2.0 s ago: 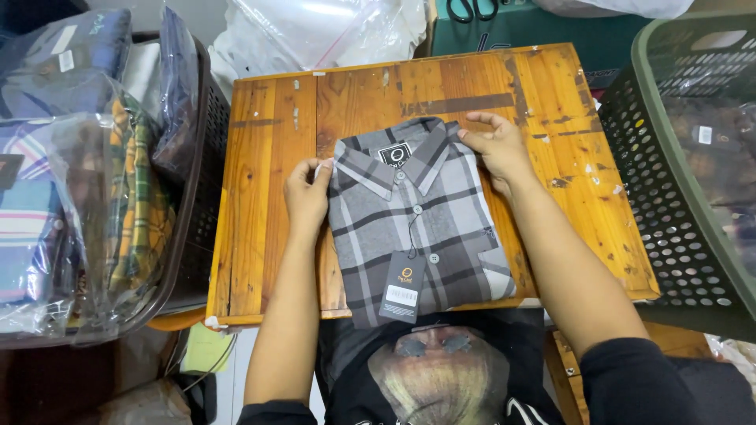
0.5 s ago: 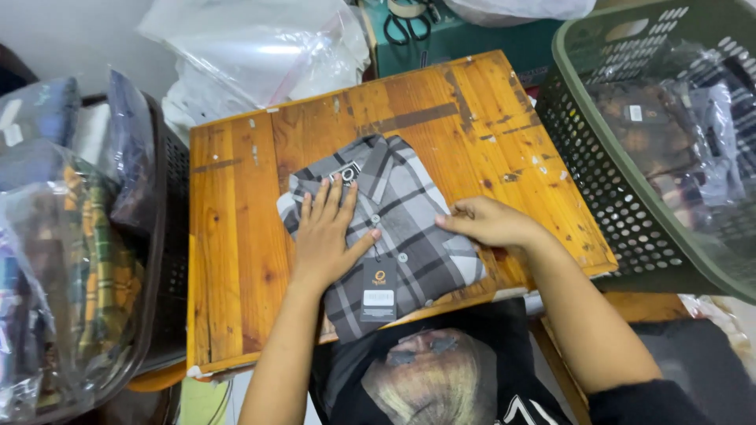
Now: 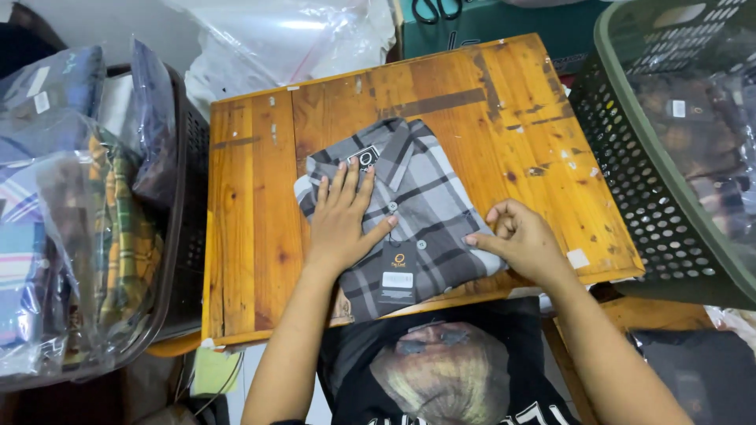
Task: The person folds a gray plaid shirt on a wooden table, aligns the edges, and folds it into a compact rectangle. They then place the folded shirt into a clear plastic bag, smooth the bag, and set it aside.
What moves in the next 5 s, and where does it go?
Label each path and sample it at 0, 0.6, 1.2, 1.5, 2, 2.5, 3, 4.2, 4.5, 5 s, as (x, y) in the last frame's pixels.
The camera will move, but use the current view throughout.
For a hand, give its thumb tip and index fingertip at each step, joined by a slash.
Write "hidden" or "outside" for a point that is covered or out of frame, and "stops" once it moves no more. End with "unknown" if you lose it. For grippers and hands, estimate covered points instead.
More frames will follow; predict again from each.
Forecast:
gray plaid shirt: (397, 217) (402, 213) (406, 212) (410, 215) (410, 218) (405, 222) (417, 220) (406, 231) stops
left hand: (397, 221)/(372, 170) (504, 230)/(497, 214) (483, 210)/(487, 168) (484, 262)/(466, 191) (484, 263)/(473, 199) (470, 246)/(466, 193) (347, 225)/(330, 187) (287, 175)/(280, 175) (283, 173)/(276, 175) (281, 174)/(273, 177)
right hand: (473, 240)/(491, 223) (488, 256)/(488, 237) (499, 266)/(502, 255) (512, 260)/(523, 251) (500, 232)/(516, 247) (467, 240)/(482, 196) (421, 324)/(406, 273) unknown

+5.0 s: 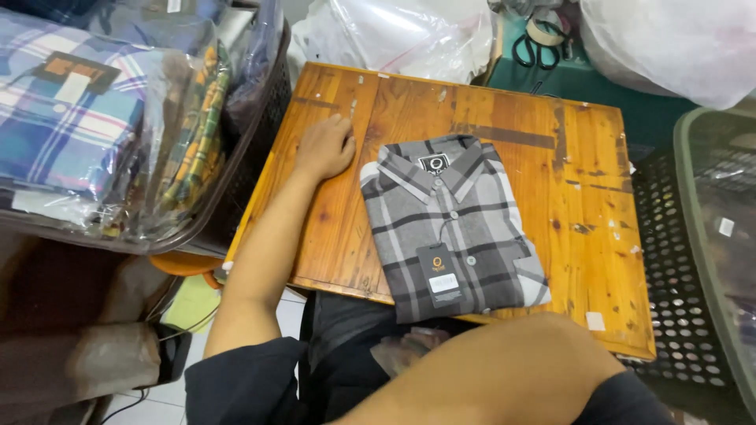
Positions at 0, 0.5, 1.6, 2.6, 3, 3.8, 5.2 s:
gray plaid shirt: (452, 227) (452, 227) (452, 227) (452, 227) (452, 227) (457, 227) (542, 289)
clear plastic bag: hidden hidden (415, 185) (334, 140) (318, 130) (348, 159) (393, 145)
left hand: (353, 140)/(344, 140) (221, 105)/(168, 76) (427, 302)/(404, 205) (249, 207)/(144, 187) (244, 221)/(159, 233) (411, 206)/(414, 197) (476, 197)/(473, 184)

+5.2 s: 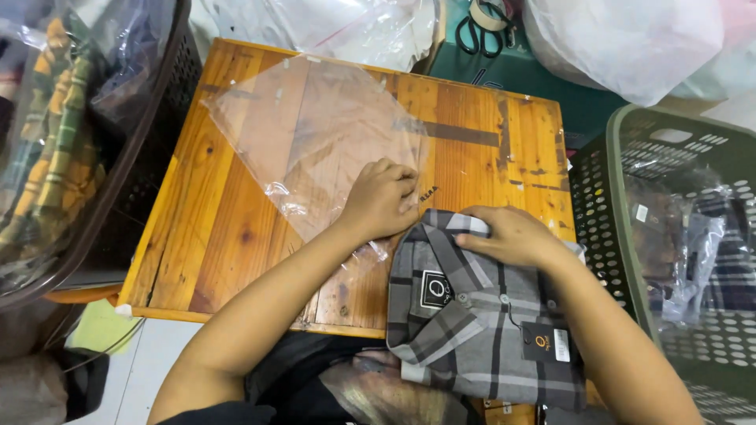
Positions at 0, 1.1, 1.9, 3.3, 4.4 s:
gray plaid shirt: (487, 309) (471, 319) (473, 320) (447, 306) (452, 302)
clear plastic bag: (321, 148) (321, 153) (327, 161) (309, 165) (326, 168)
left hand: (417, 207)/(414, 191) (419, 230)/(431, 199) (350, 289)/(346, 252) (337, 263)/(332, 265) (343, 264)/(338, 260)
right hand: (457, 237)/(460, 222) (414, 228)/(413, 219) (411, 228)/(413, 216) (396, 207)/(410, 195) (464, 230)/(469, 215)

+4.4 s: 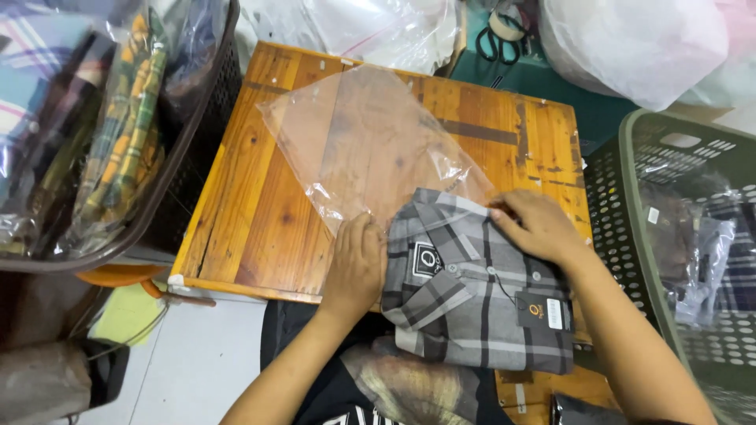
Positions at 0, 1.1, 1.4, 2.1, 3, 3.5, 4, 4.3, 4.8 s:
gray plaid shirt: (478, 283) (499, 252) (498, 254) (486, 244) (467, 253) (429, 246) (432, 255) (426, 242) (431, 250)
clear plastic bag: (369, 153) (386, 150) (383, 154) (376, 150) (365, 152) (388, 148) (401, 159) (401, 159) (383, 161)
left hand: (383, 239)/(378, 236) (381, 248)/(363, 237) (383, 252)/(362, 229) (380, 253)/(379, 234) (377, 257)/(375, 270) (359, 272)/(348, 252) (398, 342)/(391, 336) (423, 337)/(427, 322) (333, 255)/(355, 252)
right hand: (492, 215)/(496, 202) (421, 322)/(443, 283) (435, 285)/(436, 277) (414, 262)/(417, 256) (515, 248)/(529, 220) (501, 255)/(512, 236) (496, 303)/(504, 284) (417, 385)/(441, 295) (479, 325)/(491, 297)

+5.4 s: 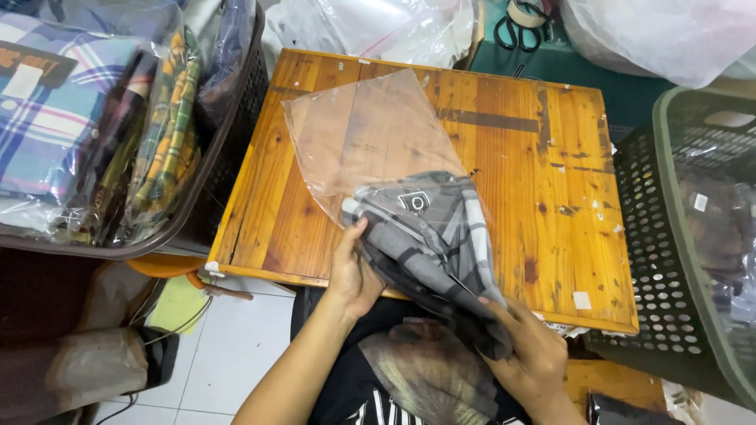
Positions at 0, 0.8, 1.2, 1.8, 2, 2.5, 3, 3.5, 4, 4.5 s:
gray plaid shirt: (430, 248) (390, 184) (380, 174) (410, 213) (399, 192) (392, 186) (397, 181) (382, 164) (396, 174) (408, 183)
clear plastic bag: (378, 153) (382, 162) (375, 159) (398, 194) (398, 188) (397, 181) (397, 179) (397, 177) (399, 182) (415, 191)
left hand: (364, 222)/(385, 215) (370, 234)/(405, 229) (353, 215)/(405, 225) (403, 270)/(424, 271) (420, 282)/(426, 273) (422, 282)/(434, 276) (414, 274)/(424, 280) (414, 287)/(427, 291) (417, 282)/(427, 290) (399, 300)/(362, 277)
right hand: (481, 327)/(485, 303) (416, 248)/(418, 220) (409, 245)/(411, 212) (445, 287)/(446, 252) (435, 256)/(437, 224) (427, 262)/(410, 212) (435, 258)/(430, 208) (416, 230)/(406, 196) (414, 264)/(441, 200) (452, 247)/(468, 209)

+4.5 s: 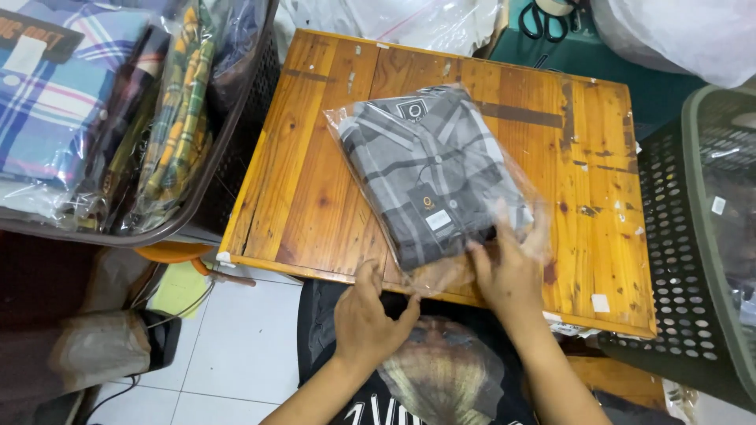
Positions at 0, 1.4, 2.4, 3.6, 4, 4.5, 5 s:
gray plaid shirt: (430, 175) (437, 176) (415, 164) (421, 210) (422, 212) (419, 208) (420, 217)
clear plastic bag: (437, 184) (446, 195) (426, 186) (424, 228) (422, 236) (416, 231) (422, 237)
left hand: (415, 295)/(379, 270) (438, 309)/(441, 268) (426, 267)/(396, 209) (421, 274)/(410, 205) (407, 189)/(386, 144) (406, 189)/(386, 144) (407, 285)/(386, 228)
right hand: (473, 244)/(492, 205) (435, 291)/(424, 233) (441, 266)/(471, 204) (448, 227)/(455, 179) (425, 169)/(418, 136) (428, 174)/(422, 137) (473, 251)/(477, 207)

